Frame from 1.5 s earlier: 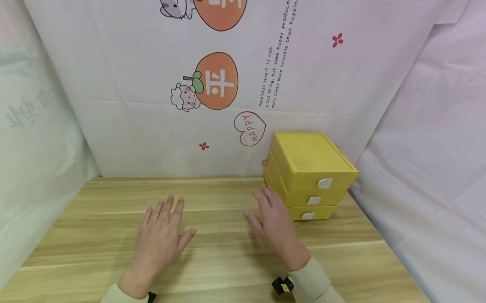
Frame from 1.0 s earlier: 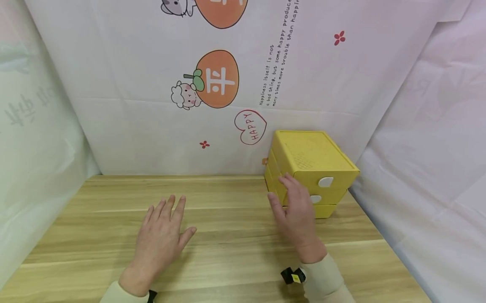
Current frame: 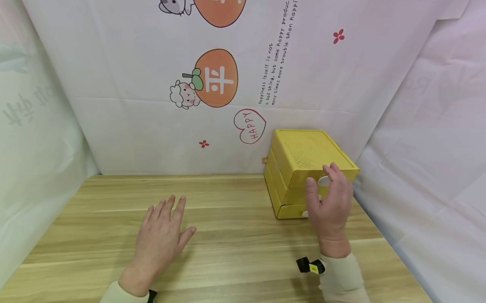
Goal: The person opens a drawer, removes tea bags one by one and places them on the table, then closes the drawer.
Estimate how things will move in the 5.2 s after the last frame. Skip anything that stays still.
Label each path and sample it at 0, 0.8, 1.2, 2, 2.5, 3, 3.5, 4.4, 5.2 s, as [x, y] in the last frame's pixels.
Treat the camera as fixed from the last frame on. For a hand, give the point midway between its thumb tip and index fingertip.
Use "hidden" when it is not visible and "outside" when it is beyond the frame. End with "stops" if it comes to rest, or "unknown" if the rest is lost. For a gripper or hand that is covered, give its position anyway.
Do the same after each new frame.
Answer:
yellow three-drawer cabinet: [309, 171] [309, 171] [309, 171] [309, 171] [307, 171] [307, 171] [305, 172] [292, 174] [284, 175]
yellow drawer with white handle: [322, 179] [322, 179] [322, 179] [322, 179] [321, 179] [321, 179] [319, 180] [305, 182] [293, 184]
right hand: [322, 174] [344, 170] [363, 157] [360, 153] [354, 156] [353, 156] [350, 157] [337, 158] [327, 159]

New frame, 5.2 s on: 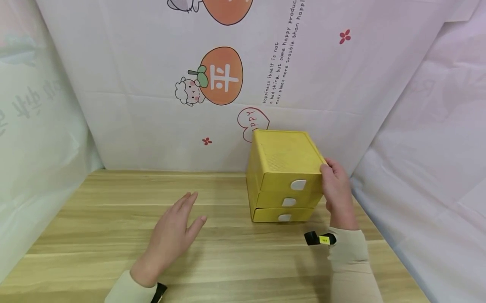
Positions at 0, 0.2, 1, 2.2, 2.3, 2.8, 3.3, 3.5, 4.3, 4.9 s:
yellow three-drawer cabinet: [286, 174] [284, 174] [273, 176] [256, 177] [255, 177] [247, 177] [239, 176] [238, 176] stops
yellow drawer with white handle: [295, 183] [292, 183] [280, 184] [260, 186] [259, 186] [249, 186] [240, 186] [239, 185] stops
left hand: [206, 205] [210, 196] [236, 163] [234, 162] [233, 162] [222, 162] [212, 161] [210, 160] stops
right hand: [329, 160] [327, 160] [316, 161] [295, 162] [293, 163] [284, 162] [277, 161] stops

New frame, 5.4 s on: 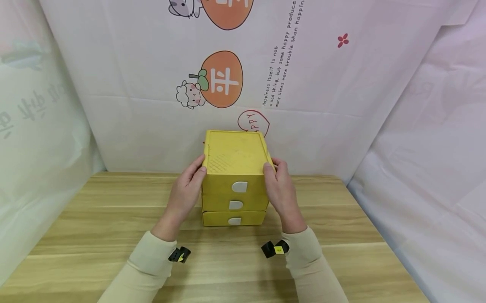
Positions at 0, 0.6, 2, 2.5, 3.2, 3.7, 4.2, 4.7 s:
yellow drawer with white handle: [238, 185] [238, 185] [239, 185] [239, 186] [237, 187] [239, 190] [240, 193] [240, 197]
right hand: [274, 161] [271, 162] [239, 187] [241, 187] [240, 190] [242, 195] [243, 201] [244, 207]

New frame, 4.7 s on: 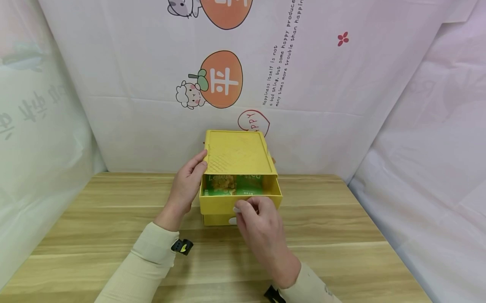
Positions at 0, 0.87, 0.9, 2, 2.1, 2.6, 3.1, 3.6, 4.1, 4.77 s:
yellow drawer with white handle: [240, 197] [241, 199] [241, 199] [241, 202] [241, 202] [241, 203] [242, 206] [246, 210] stops
right hand: [244, 207] [244, 210] [244, 210] [247, 216] [247, 217] [247, 221] [248, 226] [251, 233] [250, 237] [248, 242]

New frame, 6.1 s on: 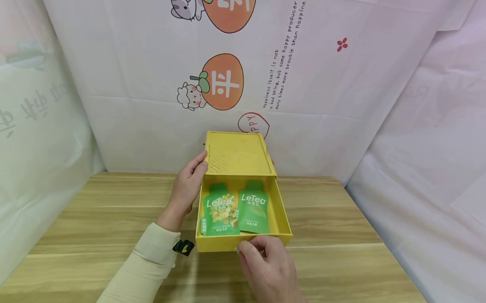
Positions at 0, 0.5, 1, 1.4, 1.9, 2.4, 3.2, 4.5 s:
right hand: [246, 254] [244, 256] [244, 252] [246, 251] [266, 223] [278, 189] [264, 190] [259, 208]

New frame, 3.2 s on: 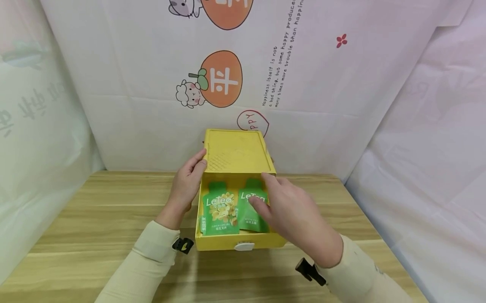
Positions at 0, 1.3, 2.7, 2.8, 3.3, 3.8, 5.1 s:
right hand: [262, 187] [256, 206] [254, 209] [254, 209] [253, 209] [254, 206] [264, 185]

